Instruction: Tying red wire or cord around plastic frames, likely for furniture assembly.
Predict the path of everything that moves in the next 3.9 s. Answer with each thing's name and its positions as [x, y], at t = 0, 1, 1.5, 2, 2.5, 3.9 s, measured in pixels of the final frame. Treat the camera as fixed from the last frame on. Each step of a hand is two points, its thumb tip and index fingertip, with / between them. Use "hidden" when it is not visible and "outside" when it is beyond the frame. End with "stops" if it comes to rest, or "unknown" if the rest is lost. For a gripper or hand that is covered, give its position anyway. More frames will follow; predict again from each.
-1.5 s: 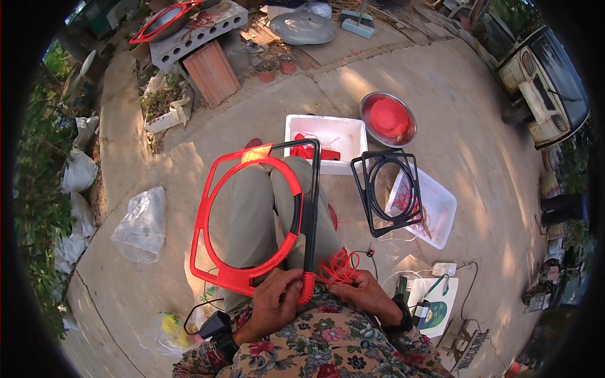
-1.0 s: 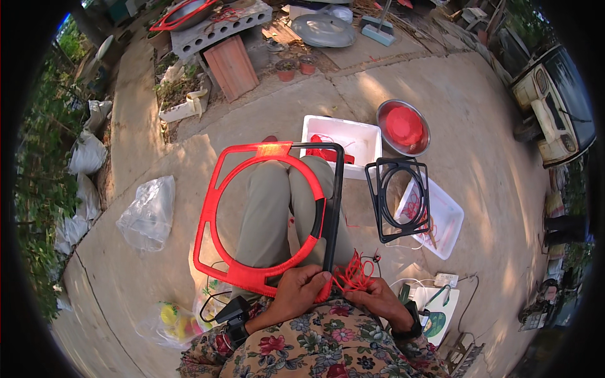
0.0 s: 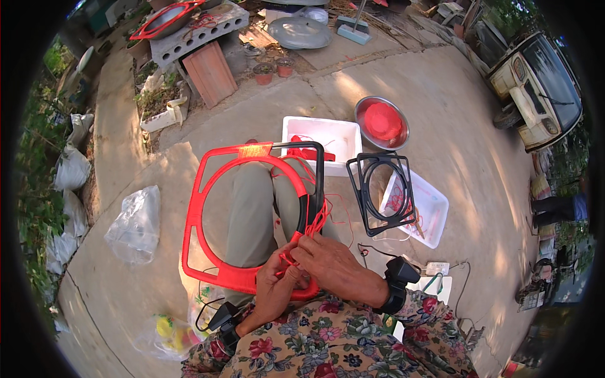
bundle of red cord: [301, 241] [300, 242] [316, 226] [315, 241] [316, 254] [312, 244]
left hand: [298, 264]/[299, 249] [301, 262]/[304, 260] [300, 257]/[302, 253] [303, 267]/[303, 245] [299, 259]/[301, 257] [299, 261]/[296, 253]
right hand: [307, 266]/[298, 252] [317, 259]/[310, 251] [343, 231]/[341, 223] [315, 263]/[312, 260] [354, 249]/[352, 237] [319, 245]/[313, 237]

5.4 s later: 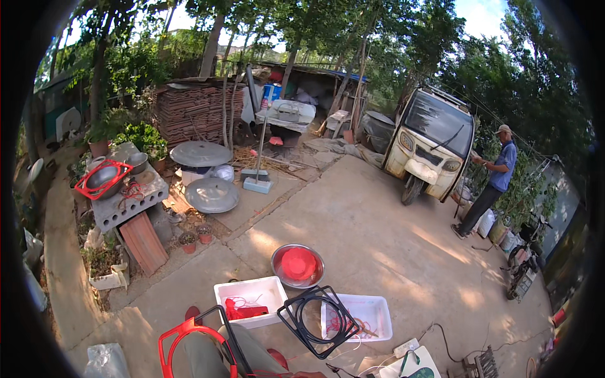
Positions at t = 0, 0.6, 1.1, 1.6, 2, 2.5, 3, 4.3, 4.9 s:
black plastic frame partly wrapped in red cord: [200, 357] [193, 339] [190, 337] [192, 332] [202, 348] [204, 359] [201, 360] [203, 365] [204, 365]
bundle of red cord: hidden hidden hidden hidden [308, 376] [317, 355] [286, 374] [283, 336] outside
left hand: outside outside [245, 376]/outside [239, 373]/outside [242, 373]/outside [253, 376]/[254, 376] outside/[259, 377] outside outside
right hand: outside outside/[276, 370] [278, 373]/[276, 361] [289, 370]/[289, 366] outside [316, 360]/[312, 359] outside [282, 347]/[283, 340] outside/[246, 374]

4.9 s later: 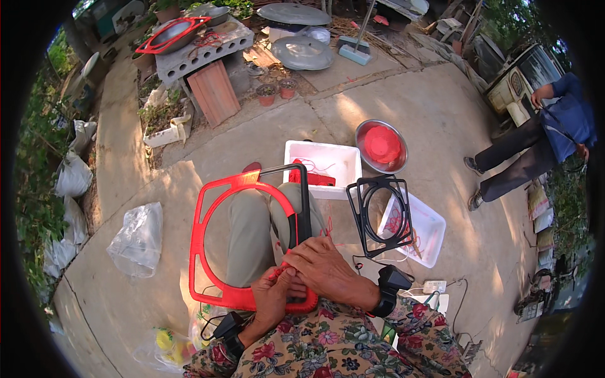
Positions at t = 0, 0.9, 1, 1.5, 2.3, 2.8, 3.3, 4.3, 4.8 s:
bundle of red cord: [282, 268] [296, 255] [295, 255] [294, 256] [297, 250] [403, 241] [413, 264] [368, 266] [340, 287]
left hand: [289, 269]/[294, 269] [284, 268]/[290, 271] [283, 269]/[288, 272] [282, 269]/[287, 274] [294, 279]/[298, 274] [308, 282]/[312, 282] [311, 285]/[313, 287] [315, 287]/[314, 274] [312, 283]/[309, 274]
right hand: [300, 274]/[298, 264] [396, 203]/[391, 199] [400, 221]/[397, 218] [366, 260]/[360, 260] [304, 272]/[300, 274] [424, 241]/[415, 233] [420, 253]/[414, 247] [358, 261]/[356, 250] [329, 293]/[335, 299]

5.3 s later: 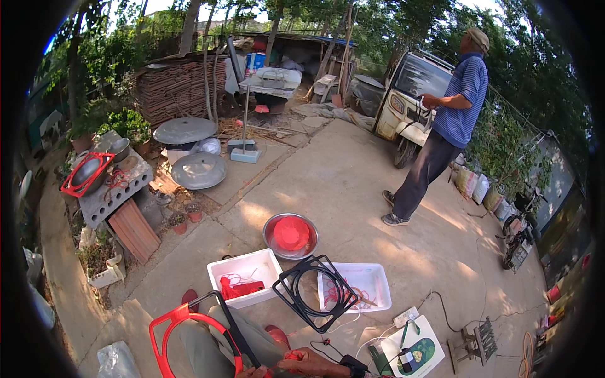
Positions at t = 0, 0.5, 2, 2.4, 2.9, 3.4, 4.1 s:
black plastic frame partly wrapped in red cord: [200, 345] [204, 341] [204, 357] stops
bundle of red cord: [292, 356] [304, 356] [250, 328] [258, 333] [267, 359] [269, 352] [256, 360]
left hand: [265, 375]/[266, 377] [254, 368]/[252, 371] [255, 375]/[261, 377] [254, 375]/[258, 374] [257, 377]/[251, 364] [254, 375]/[252, 367] [253, 376]/[244, 362]
right hand: [282, 362]/[290, 369] [288, 361]/[292, 367] [251, 332]/[249, 327] [259, 337]/[255, 333] [265, 367]/[259, 359] [266, 358]/[263, 352] [259, 368]/[249, 362]

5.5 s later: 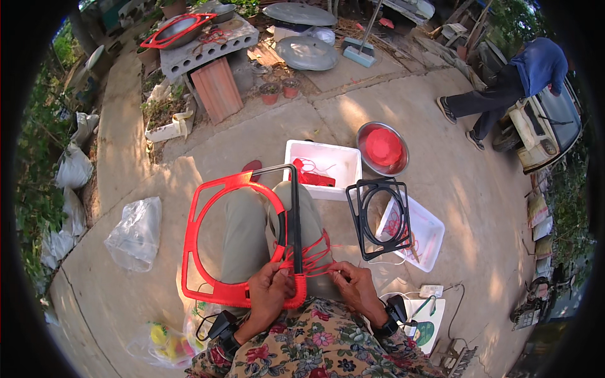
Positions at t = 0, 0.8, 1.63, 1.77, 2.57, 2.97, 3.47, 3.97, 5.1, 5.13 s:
bundle of red cord: [302, 261] [290, 268] [308, 249] [313, 246] [323, 255] [429, 294] [335, 265] [342, 265] [334, 279] [337, 280]
left hand: [284, 270]/[289, 269] [285, 271]/[289, 267] [294, 279]/[296, 278] [296, 277]/[297, 275] [298, 277]/[300, 276] [298, 276]/[301, 274] [293, 276]/[296, 274] [289, 276]/[291, 275] [294, 274]/[300, 275] [296, 276]/[300, 276]
right hand: [332, 275]/[331, 270] [298, 274]/[286, 261] [317, 245]/[313, 237] [325, 241]/[320, 232] [340, 262]/[333, 243] [434, 287]/[430, 284] [332, 267]/[327, 260] [340, 264]/[339, 263] [330, 307]/[331, 310] [334, 304]/[334, 309]

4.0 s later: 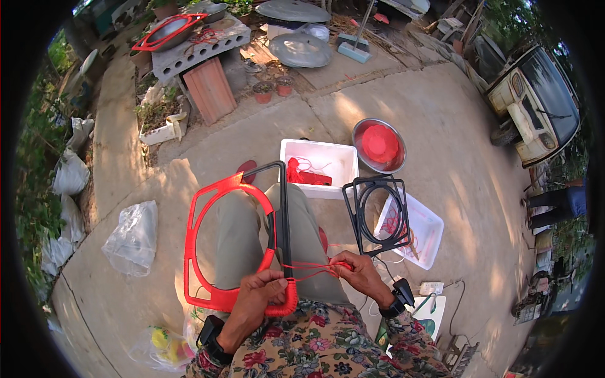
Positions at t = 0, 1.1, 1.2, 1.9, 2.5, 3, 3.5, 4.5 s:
bundle of red cord: [338, 267] [330, 283] [333, 283] [350, 247] [284, 256] [287, 269] [286, 269] [422, 247]
left hand: [283, 281]/[285, 280] [289, 279]/[295, 279] [290, 280]/[295, 280] [292, 285]/[297, 283] [284, 272]/[292, 274] [281, 274]/[287, 273] [278, 279]/[283, 285] [298, 292]/[300, 289]
right hand: [336, 267]/[335, 265] [326, 311]/[328, 314] [330, 308]/[331, 313] [362, 240]/[358, 243] [290, 304]/[282, 296] [327, 270]/[323, 259] [304, 277]/[302, 273] [437, 243]/[435, 245]

